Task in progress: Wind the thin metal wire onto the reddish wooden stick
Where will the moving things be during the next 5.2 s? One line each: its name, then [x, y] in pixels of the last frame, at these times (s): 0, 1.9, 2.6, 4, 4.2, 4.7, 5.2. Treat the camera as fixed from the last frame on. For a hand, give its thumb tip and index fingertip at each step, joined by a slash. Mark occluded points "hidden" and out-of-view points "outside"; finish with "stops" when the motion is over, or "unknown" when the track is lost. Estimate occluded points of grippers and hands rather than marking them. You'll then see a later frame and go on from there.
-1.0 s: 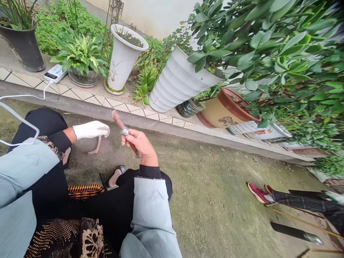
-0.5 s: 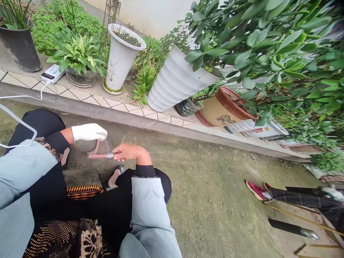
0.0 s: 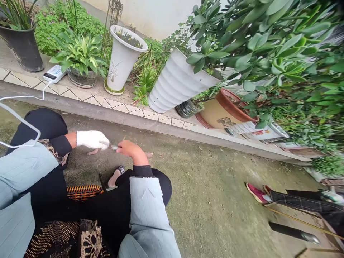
straight reddish wooden stick: [123, 150] [126, 140] [120, 156] [123, 156] [131, 138] [126, 147] [130, 141]
thin metal wire: [111, 147] [115, 141] [110, 146] [111, 149] [117, 137] [112, 141] [116, 143]
bent wooden stick: [94, 151] [95, 154] [101, 148] [88, 159] stops
left hand: [105, 149]/[100, 150] [109, 145]/[103, 147] [108, 137]/[105, 141] [107, 142]/[103, 144] [108, 143]/[105, 146] [105, 137]/[102, 140] [109, 146]/[106, 150]
right hand: [117, 152]/[118, 153] [120, 141]/[121, 144] [117, 159]/[119, 160] [118, 156]/[120, 158] [126, 138]/[124, 140] [119, 149]/[120, 151] [123, 141]/[124, 143]

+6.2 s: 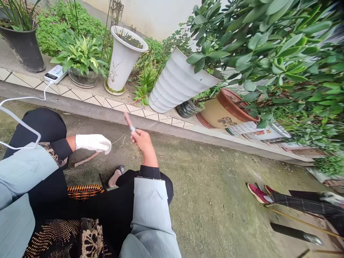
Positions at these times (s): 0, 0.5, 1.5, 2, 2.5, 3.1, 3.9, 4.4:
straight reddish wooden stick: [137, 136] [138, 133] [121, 157] [129, 144] [133, 137] [130, 136] [136, 123] [141, 122]
thin metal wire: [119, 138] [120, 134] [110, 151] [116, 142] [119, 139] [117, 136] [123, 122] [125, 120]
bent wooden stick: [89, 158] [89, 158] [89, 158] [89, 158] [89, 158] [92, 158] [96, 156] [96, 156]
left hand: [110, 148]/[107, 153] [110, 146]/[106, 150] [108, 146]/[104, 148] [110, 143]/[106, 147] [110, 147]/[107, 150] [111, 147]/[107, 151] [116, 128]/[112, 132] [117, 131]/[113, 136]
right hand: [130, 133]/[129, 135] [134, 130]/[130, 131] [118, 158]/[119, 159] [123, 145]/[124, 147] [129, 135]/[128, 137] [125, 131]/[125, 135] [129, 121]/[129, 124] [137, 119]/[132, 121]

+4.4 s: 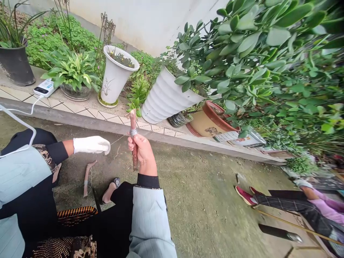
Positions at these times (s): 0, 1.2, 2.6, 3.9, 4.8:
straight reddish wooden stick: [134, 141] [127, 151] [130, 153] [127, 158] [125, 153]
thin metal wire: [118, 139] [115, 147] [118, 151] [113, 154] [113, 153]
right hand: [130, 138]/[125, 139] [120, 151]/[118, 149] [123, 154]/[121, 155] [121, 159]/[120, 162] [118, 151]/[119, 155]

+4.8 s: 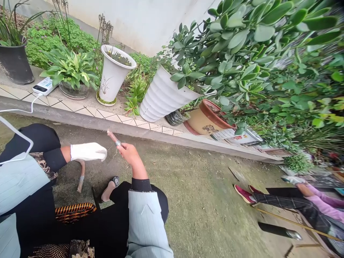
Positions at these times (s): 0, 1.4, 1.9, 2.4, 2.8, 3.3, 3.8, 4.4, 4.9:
straight reddish wooden stick: [124, 150] [124, 148] [120, 167] [125, 150] [125, 153] [130, 147] [125, 154] [124, 159] [121, 172]
thin metal wire: [112, 149] [114, 146] [111, 159] [113, 152] [111, 155] [116, 146] [111, 151] [112, 154] [108, 162]
bent wooden stick: [82, 175] [91, 164] [93, 169] stops
left hand: [106, 157]/[101, 161] [112, 155]/[108, 160] [107, 155]/[102, 158] unknown
right hand: [117, 148]/[118, 152] [122, 143]/[118, 145] [117, 172]/[117, 173] [118, 148]/[121, 152] [117, 152]/[119, 156] [125, 142]/[123, 144] [118, 154]/[117, 157] [117, 158]/[115, 162] [117, 177]/[118, 179]

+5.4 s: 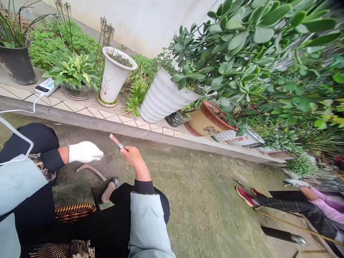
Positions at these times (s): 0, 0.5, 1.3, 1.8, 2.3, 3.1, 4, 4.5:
straight reddish wooden stick: [127, 153] [127, 149] [129, 151] [118, 167] [120, 170] [115, 171] [126, 149] [129, 142]
thin metal wire: [110, 153] [112, 147] [114, 155] [107, 157] [107, 160] [105, 158] [112, 145] [116, 149]
left hand: [101, 159]/[96, 161] [104, 155]/[99, 159] [105, 165]/[100, 167] [101, 150]/[100, 151] [103, 153]/[101, 154] [100, 146]/[101, 146] [103, 153]/[101, 156] [106, 147]/[111, 141]
right hand: [121, 150]/[122, 154] [121, 144]/[119, 149] [123, 147]/[123, 149] [114, 171]/[111, 171] [115, 175]/[117, 176] [112, 177]/[113, 179] [120, 145]/[119, 149] [131, 137]/[125, 136]

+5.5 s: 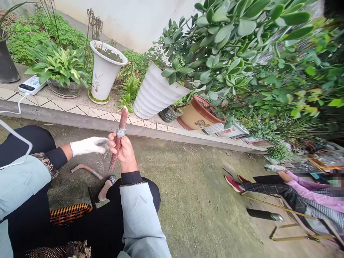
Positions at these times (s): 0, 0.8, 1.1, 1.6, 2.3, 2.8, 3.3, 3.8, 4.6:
straight reddish wooden stick: [118, 140] [116, 139] [117, 140] [125, 141] [145, 140] [158, 142] [173, 147] [119, 132] [118, 153]
thin metal wire: [104, 156] [102, 158] [99, 157] [95, 151] [98, 137] [97, 137] [92, 135] [107, 146] [104, 147]
left hand: [106, 152]/[112, 147] [102, 163]/[108, 162] [102, 158]/[101, 160] [92, 143]/[94, 141] [74, 123]/[79, 121] [76, 121]/[78, 120] unknown
right hand: [122, 136]/[114, 136] [119, 135]/[112, 135] [120, 136]/[113, 136] [129, 137]/[122, 136] [154, 132]/[148, 132] [172, 136]/[164, 136] [187, 144]/[178, 142] [122, 125]/[118, 125] [110, 153]/[112, 155]

